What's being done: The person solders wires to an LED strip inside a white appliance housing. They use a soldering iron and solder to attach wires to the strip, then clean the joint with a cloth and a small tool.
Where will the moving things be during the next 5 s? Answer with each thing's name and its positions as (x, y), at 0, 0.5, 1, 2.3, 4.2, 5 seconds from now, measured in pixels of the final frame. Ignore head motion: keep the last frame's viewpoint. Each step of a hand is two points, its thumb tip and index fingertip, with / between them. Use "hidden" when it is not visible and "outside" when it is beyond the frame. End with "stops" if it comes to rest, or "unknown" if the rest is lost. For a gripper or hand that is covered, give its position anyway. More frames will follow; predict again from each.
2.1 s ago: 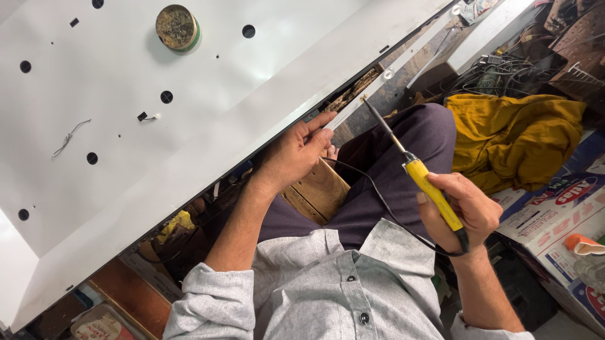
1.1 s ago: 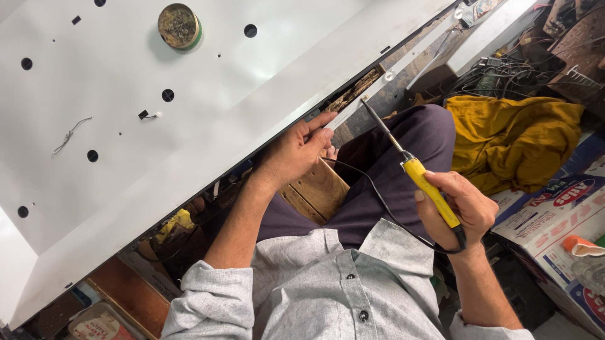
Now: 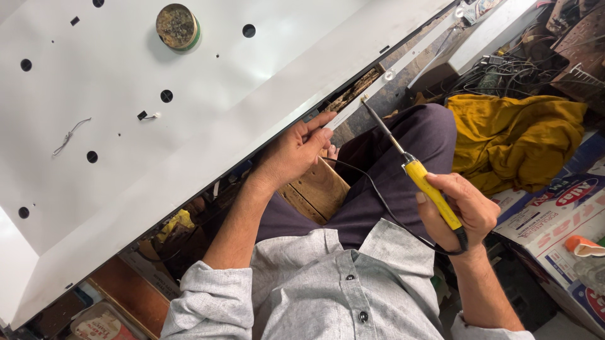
yellow soldering iron: (421, 177) (420, 176) (421, 177) (518, 149) hidden hidden
white LED strip: (384, 80) (383, 79) (384, 81) (388, 87) hidden (111, 253)
wooden tool drawer: (354, 91) (354, 91) (354, 91) (354, 91) (270, 177) (289, 177)
left hand: (330, 130)/(337, 116) (328, 131)/(336, 116) (330, 132)/(336, 117) (330, 140)/(339, 124) outside outside/(80, 331)
right hand: (422, 188)/(429, 174) (423, 189)/(429, 175) (421, 188)/(430, 174) (497, 175)/(512, 163) (288, 198)/(276, 182) (376, 338)/(351, 310)

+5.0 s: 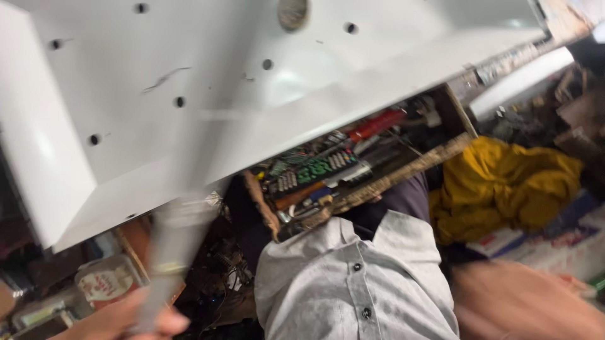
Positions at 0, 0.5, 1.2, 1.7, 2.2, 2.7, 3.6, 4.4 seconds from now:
white LED strip: (194, 194) (430, 176) (412, 190) (440, 165) (437, 146) (448, 141) (443, 145) (441, 145)
flat metal scraper blade: hidden hidden (370, 159) (537, 202) (440, 265) (456, 211) (454, 185) (449, 191)
left hand: (160, 287)/(157, 262) (355, 235)/(361, 209) (312, 259)/(323, 227) (365, 209)/(375, 191) (381, 186)/(386, 166) (410, 179)/(414, 164) (405, 180)/(420, 161) (403, 180)/(416, 160)
right hand: (425, 298)/(402, 274) (442, 298)/(434, 288) (381, 161)/(386, 150) (599, 207)/outside (443, 209)/(429, 210) (458, 188)/(452, 173) (439, 174)/(447, 165) (437, 179)/(443, 169)

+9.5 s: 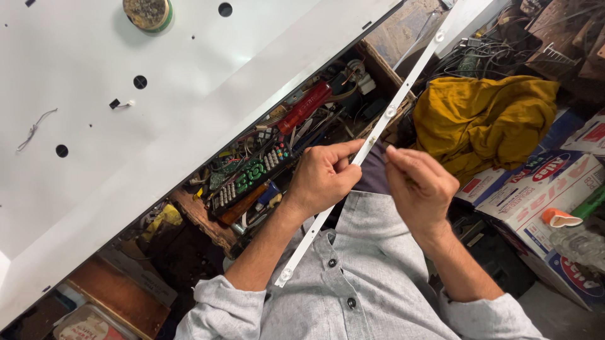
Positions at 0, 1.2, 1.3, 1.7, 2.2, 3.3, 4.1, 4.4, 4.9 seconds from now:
white LED strip: (387, 118) (386, 119) (387, 118) (386, 118) (386, 118) (407, 122) (415, 116) (418, 123) (413, 126)
flat metal scraper blade: (402, 167) (400, 167) (403, 168) (405, 167) (404, 169) (318, 134) stops
mustard yellow cloth: (485, 122) (485, 122) (485, 122) (485, 122) (485, 122) (500, 118) (543, 139) (449, 172) (433, 159)
left hand: (352, 167)/(367, 139) (352, 167)/(368, 138) (352, 167)/(367, 140) (352, 167)/(369, 138) (350, 167)/(365, 140) (369, 178)/(377, 149) (379, 162)/(386, 146) (382, 168)/(388, 144) (381, 167)/(386, 149)
right hand: (387, 159)/(388, 150) (386, 159)/(388, 150) (388, 157)/(390, 148) (387, 157)/(388, 149) (387, 158)/(389, 151) (532, 108)/(555, 95) outside (423, 207)/(427, 184) (399, 188)/(396, 168)

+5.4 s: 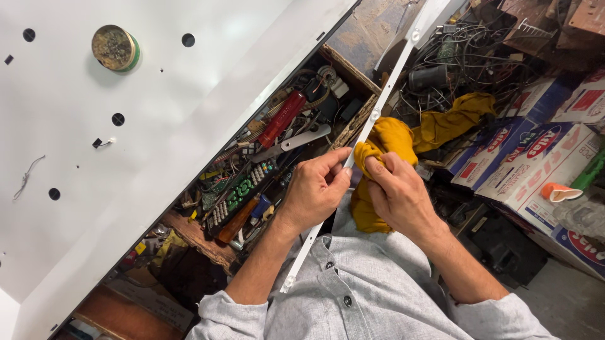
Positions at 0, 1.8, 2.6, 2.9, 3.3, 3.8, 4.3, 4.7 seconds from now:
white LED strip: (372, 122) (377, 124) (349, 147) (63, 166) (51, 158) (84, 143) (40, 116) (24, 121)
mustard yellow cloth: (389, 156) (558, 90) (442, 146) stops
left hand: (348, 170)/(353, 149) (353, 165)/(361, 147) (260, 276)/(279, 232) (5, 293)/(17, 262) (2, 255)/(5, 229) (52, 240)/(43, 212) (23, 217)/(29, 204) (40, 192)/(43, 182)
right hand: (375, 183)/(367, 160) (586, 92)/(589, 73) (469, 122)/(472, 117) (333, 218)/(329, 209) (329, 219)/(328, 208) (329, 216)/(327, 207) stops

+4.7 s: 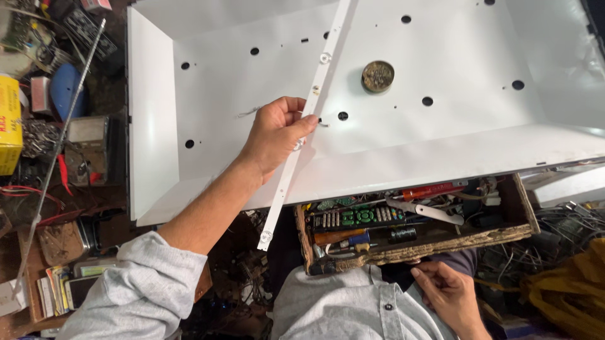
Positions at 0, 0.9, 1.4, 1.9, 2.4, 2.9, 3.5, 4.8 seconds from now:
yellow soldering iron: hidden hidden hidden hidden hidden hidden (425, 214) (589, 199)
white LED strip: (322, 68) (336, 110) stops
wooden tool drawer: (412, 223) (377, 222) (337, 205) (337, 205) hidden hidden hidden hidden
short piece of solder wire: (250, 111) (250, 111) (250, 111) (250, 111) (250, 111) (250, 111) (267, 96) (376, 48)
left hand: (317, 119)/(316, 113) outside (63, 254)/(69, 255) (153, 301)/(161, 311) (119, 269)/(128, 275) (258, 104)/(246, 92) (257, 95)/(252, 96) (368, 48)/(362, 52)
right hand: (417, 275)/(418, 273) (404, 229)/(407, 230) (365, 237)/(374, 226) (362, 240)/(349, 231) (373, 199)/(375, 187) (384, 166)/(383, 166) (431, 218)/(419, 216) (585, 231)/outside

